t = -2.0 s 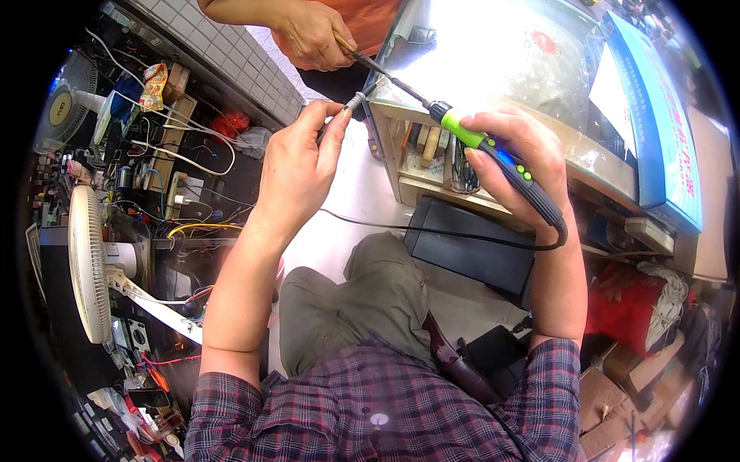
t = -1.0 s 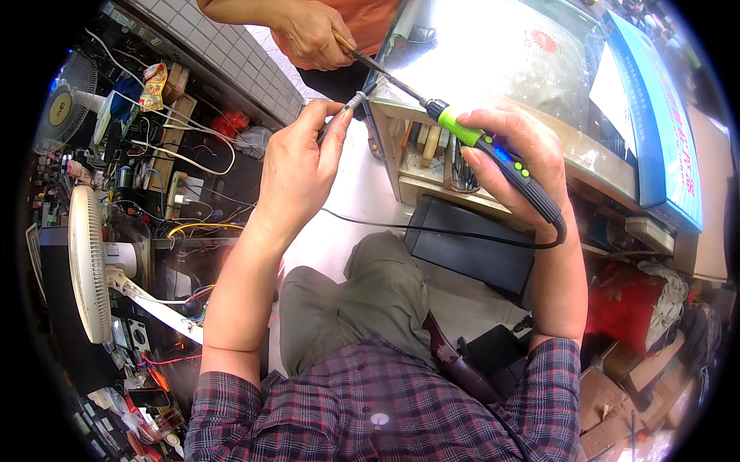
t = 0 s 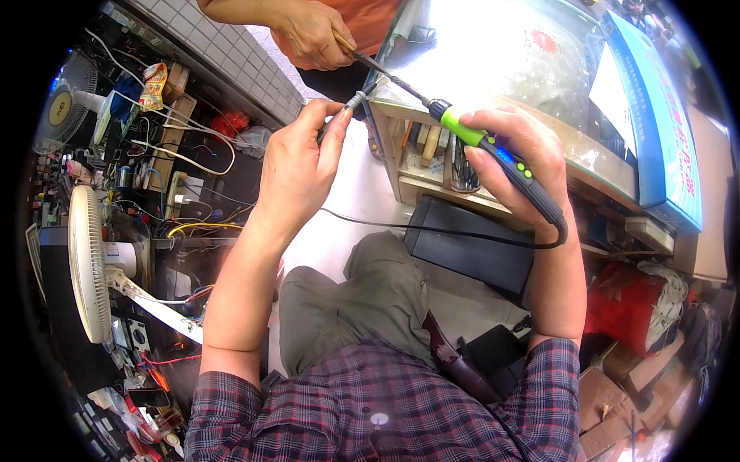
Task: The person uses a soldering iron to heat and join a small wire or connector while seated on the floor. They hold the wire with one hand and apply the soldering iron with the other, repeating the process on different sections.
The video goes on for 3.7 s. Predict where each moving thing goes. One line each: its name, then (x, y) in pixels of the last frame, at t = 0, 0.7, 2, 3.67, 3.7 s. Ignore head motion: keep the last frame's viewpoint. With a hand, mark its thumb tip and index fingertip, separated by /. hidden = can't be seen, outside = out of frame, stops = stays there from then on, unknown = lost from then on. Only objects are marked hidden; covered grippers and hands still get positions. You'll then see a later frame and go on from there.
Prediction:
right hand: (472, 149)/(468, 116) (473, 151)/(469, 119) (471, 146)/(467, 117) (490, 152)/(485, 123) (487, 152)/(483, 122)

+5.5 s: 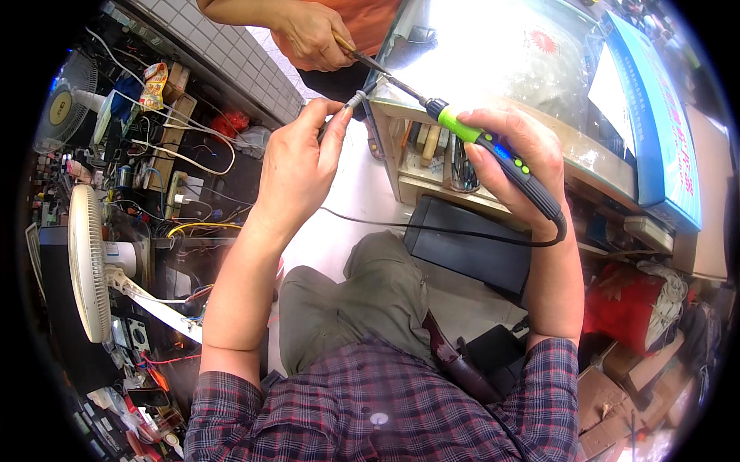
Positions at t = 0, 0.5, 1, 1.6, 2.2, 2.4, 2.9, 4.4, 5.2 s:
green and black soldering iron: (471, 134) (470, 133) (474, 135) (481, 138) (475, 135) (479, 134) (495, 116) (471, 17) (456, 45)
cable with grey connector plug: (354, 102) (353, 102) (354, 102) (356, 100) (355, 101) (353, 100) (354, 99) (245, 51) (244, 76)
left hand: (345, 117)/(339, 116) (345, 117)/(338, 116) (346, 117)/(339, 116) (348, 117)/(340, 115) (346, 116)/(339, 114) (344, 116)/(338, 114) (346, 115)/(338, 114) (229, 74)/(231, 72) (228, 101)/(232, 97)
right hand: (474, 146)/(466, 118) (473, 147)/(466, 115) (476, 149)/(470, 117) (483, 150)/(476, 120) (478, 147)/(471, 116) (482, 142)/(474, 115) (496, 124)/(498, 97) (482, 42)/outside (465, 63)/(457, 9)

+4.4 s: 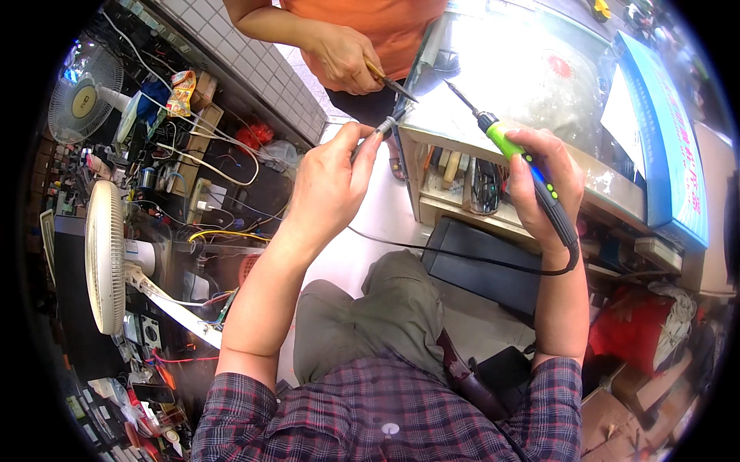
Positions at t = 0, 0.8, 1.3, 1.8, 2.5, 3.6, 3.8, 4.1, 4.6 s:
green and black soldering iron: (510, 149) (502, 159) (506, 177) (505, 191) (481, 191) (476, 182) (476, 184) stops
cable with grey connector plug: (385, 126) (379, 139) (385, 157) (381, 173) (380, 166) (394, 155) stops
left hand: (378, 140)/(371, 135) (371, 154)/(365, 149) (378, 172)/(371, 163) (372, 192)/(363, 178) (369, 182)/(365, 173) (384, 170)/(381, 161) stops
right hand: (512, 158)/(514, 134) (504, 166)/(505, 143) (509, 184)/(511, 163) (508, 197)/(509, 176) (486, 202)/(482, 179) (481, 190)/(476, 171) (480, 192)/(476, 173) (478, 194)/(472, 176) (477, 197)/(471, 179)

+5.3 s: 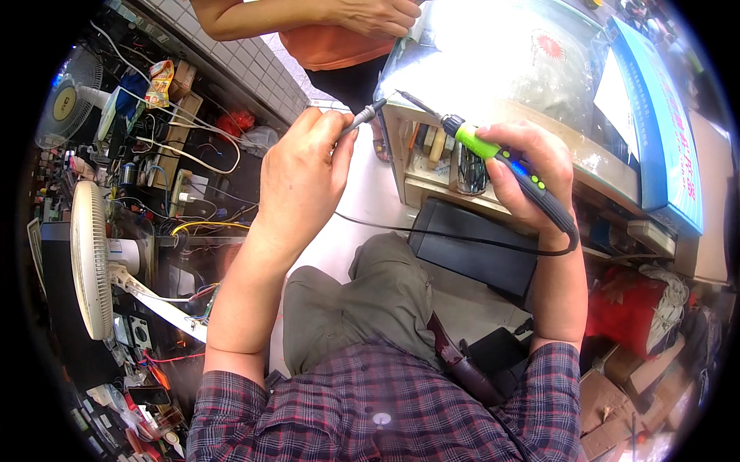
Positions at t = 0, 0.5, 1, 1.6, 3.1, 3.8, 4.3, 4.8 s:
green and black soldering iron: (486, 148) (488, 149) (495, 145) (495, 148) (517, 136) (513, 136) (505, 138) (502, 143)
cable with grey connector plug: (365, 114) (368, 113) (370, 113) (372, 113) (381, 101) stops
right hand: (489, 162)/(484, 131) (491, 162)/(486, 133) (497, 159)/(493, 129) (499, 163)/(492, 133) (523, 150)/(518, 120) (516, 150)/(512, 119) (509, 153)/(505, 121) (505, 158)/(501, 125)

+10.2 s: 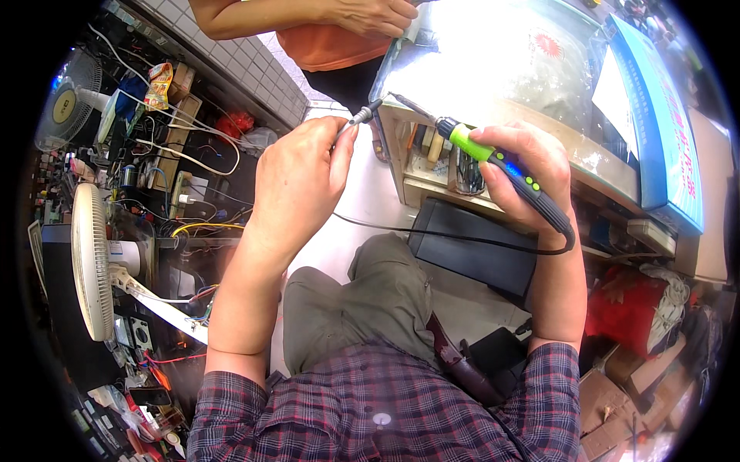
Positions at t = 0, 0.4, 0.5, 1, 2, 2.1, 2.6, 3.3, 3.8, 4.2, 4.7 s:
green and black soldering iron: (480, 149) (480, 151) (482, 152) (487, 155) (488, 129) (490, 131) (503, 132) (638, 224) (666, 261) (649, 312) (618, 219)
cable with grey connector plug: (361, 116) (362, 117) (363, 117) (365, 118) (361, 104) (363, 104) (351, 105) (385, 160) (395, 220) (351, 272) (387, 194)
right hand: (483, 164)/(475, 135) (482, 167)/(477, 137) (482, 168)/(477, 137) (489, 170)/(484, 141) (493, 143)/(489, 113) (495, 144)/(490, 115) (510, 147)/(506, 114) (649, 233)/(634, 192) (693, 266)/(670, 227) (676, 323)/(657, 279) (645, 226)/(615, 188)

